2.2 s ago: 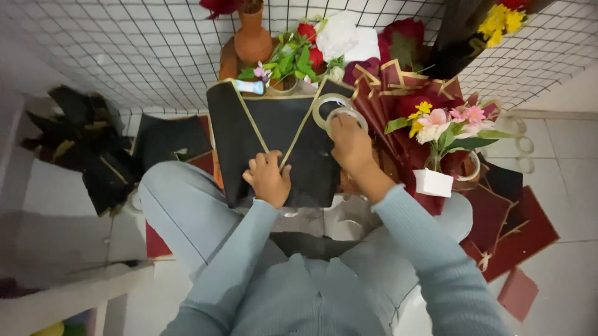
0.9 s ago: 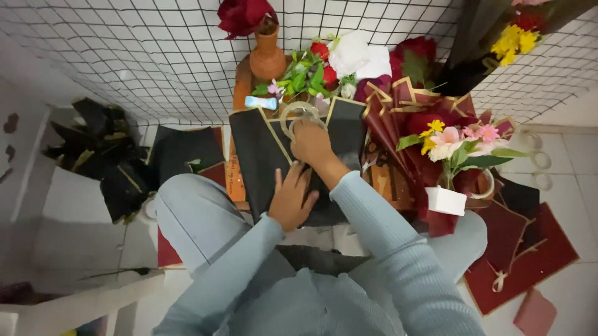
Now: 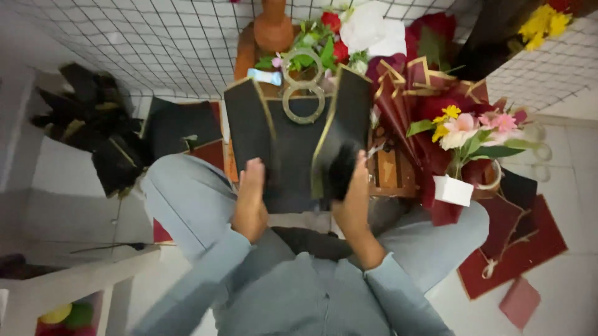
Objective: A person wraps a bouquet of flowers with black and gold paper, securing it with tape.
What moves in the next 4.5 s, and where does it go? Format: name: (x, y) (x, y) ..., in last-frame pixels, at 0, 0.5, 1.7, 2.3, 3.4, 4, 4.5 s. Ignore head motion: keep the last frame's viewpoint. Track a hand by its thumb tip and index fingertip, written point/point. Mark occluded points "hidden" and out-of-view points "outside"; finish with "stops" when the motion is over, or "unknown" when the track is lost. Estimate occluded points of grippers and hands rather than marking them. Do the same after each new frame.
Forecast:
black wrapping paper with gold trim: (297, 149) (297, 151) (288, 157) stops
clear tape roll with ragged bits: (304, 103) (304, 103) (304, 103) (304, 103) (304, 103) (284, 105) (292, 166)
left hand: (257, 193)/(262, 165) (229, 203)/(226, 196) (246, 203)/(265, 180) (274, 203)/(273, 181) (306, 218)/(299, 182) stops
right hand: (338, 182)/(360, 155) (384, 178)/(390, 178) (319, 189)/(316, 156) (312, 184)/(316, 158) (309, 186)/(316, 156) (296, 123)/(288, 113) (315, 176)/(308, 176)

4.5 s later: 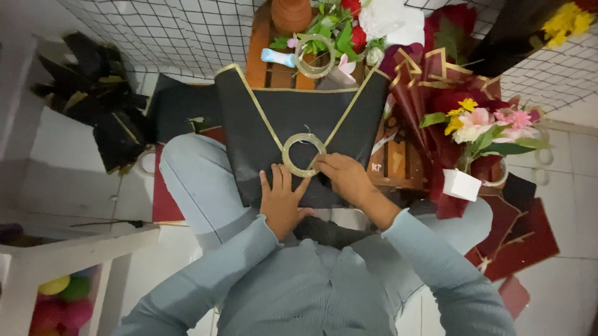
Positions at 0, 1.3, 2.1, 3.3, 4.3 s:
clear tape roll: (315, 56) (309, 51) (308, 133) (335, 158) (329, 164)
left hand: (313, 213)/(308, 174) (262, 127)/(265, 114) (303, 140)/(298, 147) (341, 168)/(331, 175) (330, 168)/(319, 180)
right hand: (324, 168)/(317, 167) (303, 78)/(309, 66) (315, 139)/(302, 142) (340, 172)/(342, 170) (335, 172)/(336, 170)

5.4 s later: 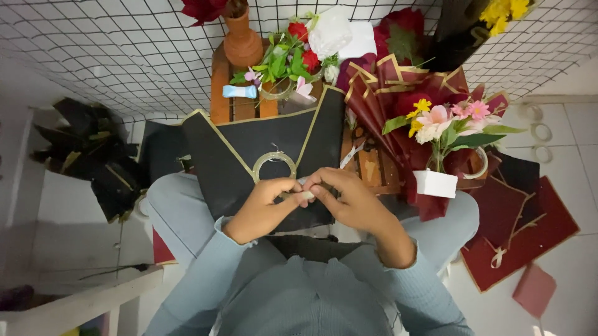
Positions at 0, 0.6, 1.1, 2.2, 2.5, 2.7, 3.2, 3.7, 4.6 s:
clear tape roll: (301, 189) (299, 186) (302, 183) (308, 183) (304, 182) (302, 182) (306, 191) (361, 227) (356, 235)
left hand: (303, 189)/(301, 206) (298, 188)/(309, 191) (307, 200)/(316, 182) (323, 204)/(320, 177) (324, 201)/(320, 175) (325, 201)/(317, 176) (324, 202)/(310, 182) (369, 231)/(358, 203) (360, 217)/(352, 211)
right hand: (312, 185)/(310, 196) (315, 178)/(306, 176) (316, 192)/(314, 188) (325, 193)/(325, 189) (329, 190)/(328, 187) (328, 185)/(327, 188) (334, 197)/(332, 202) (373, 205)/(382, 197) (357, 191)/(363, 190)

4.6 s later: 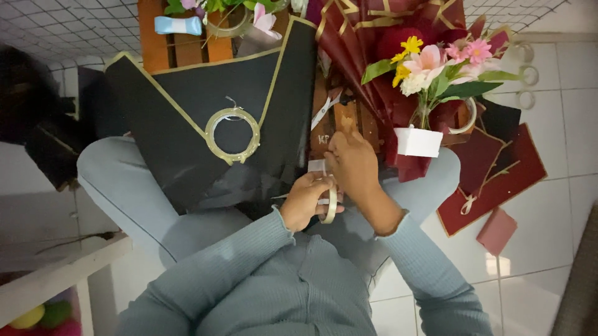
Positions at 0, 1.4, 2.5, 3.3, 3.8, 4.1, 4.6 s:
black-handled scissors: (335, 99) (333, 103) (329, 108) (354, 143) (365, 179) (361, 178) (362, 188)
left hand: (332, 181)/(325, 173) (328, 176)/(330, 174) (326, 179)/(328, 176) (325, 181)/(328, 177) (325, 184)/(329, 175) (327, 184)/(330, 175) (333, 192)/(336, 185)
right hand: (328, 152)/(334, 151) (351, 130)/(351, 115) (339, 131)/(341, 115) (370, 156)/(374, 159) (389, 185)/(382, 181) (376, 183)/(372, 181) (383, 186)/(378, 190)

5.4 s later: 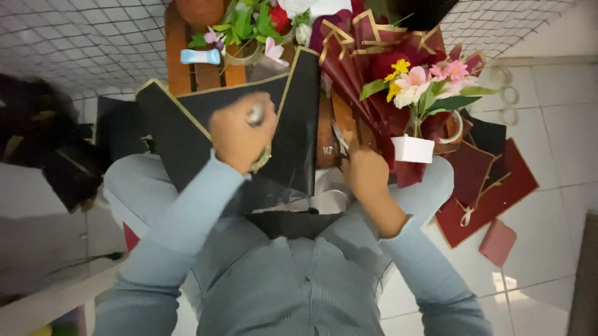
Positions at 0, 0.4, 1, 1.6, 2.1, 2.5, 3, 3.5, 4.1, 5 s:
black wrapping paper with gold trim: (245, 145) (245, 145) (245, 145) (234, 139) stops
clear tape roll with ragged bits: (252, 152) (252, 152) (252, 152) (252, 152) (241, 142) (239, 132) (246, 104) stops
clear tape roll: (254, 114) (241, 58) (231, 63) (219, 67) stops
left hand: (268, 107)/(266, 98) (248, 62)/(250, 53) (244, 70)/(241, 62) (252, 190)/(249, 167) (268, 190)/(253, 169) (271, 190)/(253, 167) (273, 193)/(252, 166) (273, 194)/(252, 166) (274, 194)/(254, 168) (207, 170)/(198, 154)
right hand: (344, 162)/(354, 149) (356, 161)/(361, 154) (338, 172)/(330, 175) (325, 177)/(323, 173) (262, 165)/(253, 154) (259, 147)/(253, 142) (260, 120)/(254, 100) (247, 161)/(229, 132) (244, 161)/(245, 121) (296, 147)/(319, 124)

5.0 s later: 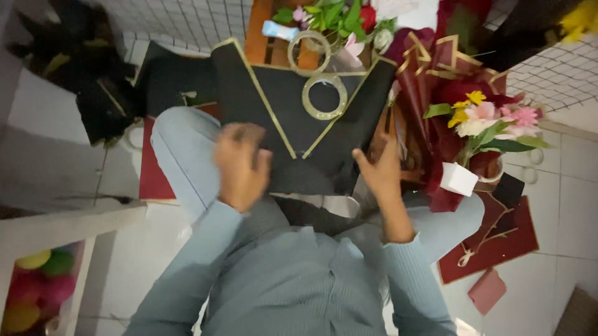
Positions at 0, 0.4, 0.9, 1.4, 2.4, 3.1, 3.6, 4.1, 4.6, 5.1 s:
black wrapping paper with gold trim: (301, 129) (300, 137) (348, 118) (338, 64) (318, 112) (312, 121) (310, 124) (285, 132) (272, 154) (275, 151)
flower bouquet in maroon wrap with white foam base: (472, 121) (472, 121) (472, 121) (472, 121) (465, 136) (470, 141) (478, 143) (385, 116) (329, 122) (336, 119)
left hand: (267, 148)/(263, 130) (254, 156)/(239, 143) (280, 112)/(272, 82) (267, 115)/(250, 89) (274, 150)/(258, 127) (272, 164)/(256, 143) (269, 166)/(254, 139) (275, 169)/(263, 143) (274, 175)/(271, 160) (279, 172)/(271, 159)
right hand: (354, 151)/(381, 136) (345, 154)/(351, 154) (409, 132)/(422, 126) (376, 124)/(399, 113) (468, 194)/(472, 201) (474, 188)/(441, 193) (488, 207)/(457, 195) (382, 204)/(386, 187) (338, 189)/(339, 173) (339, 182)/(361, 173)

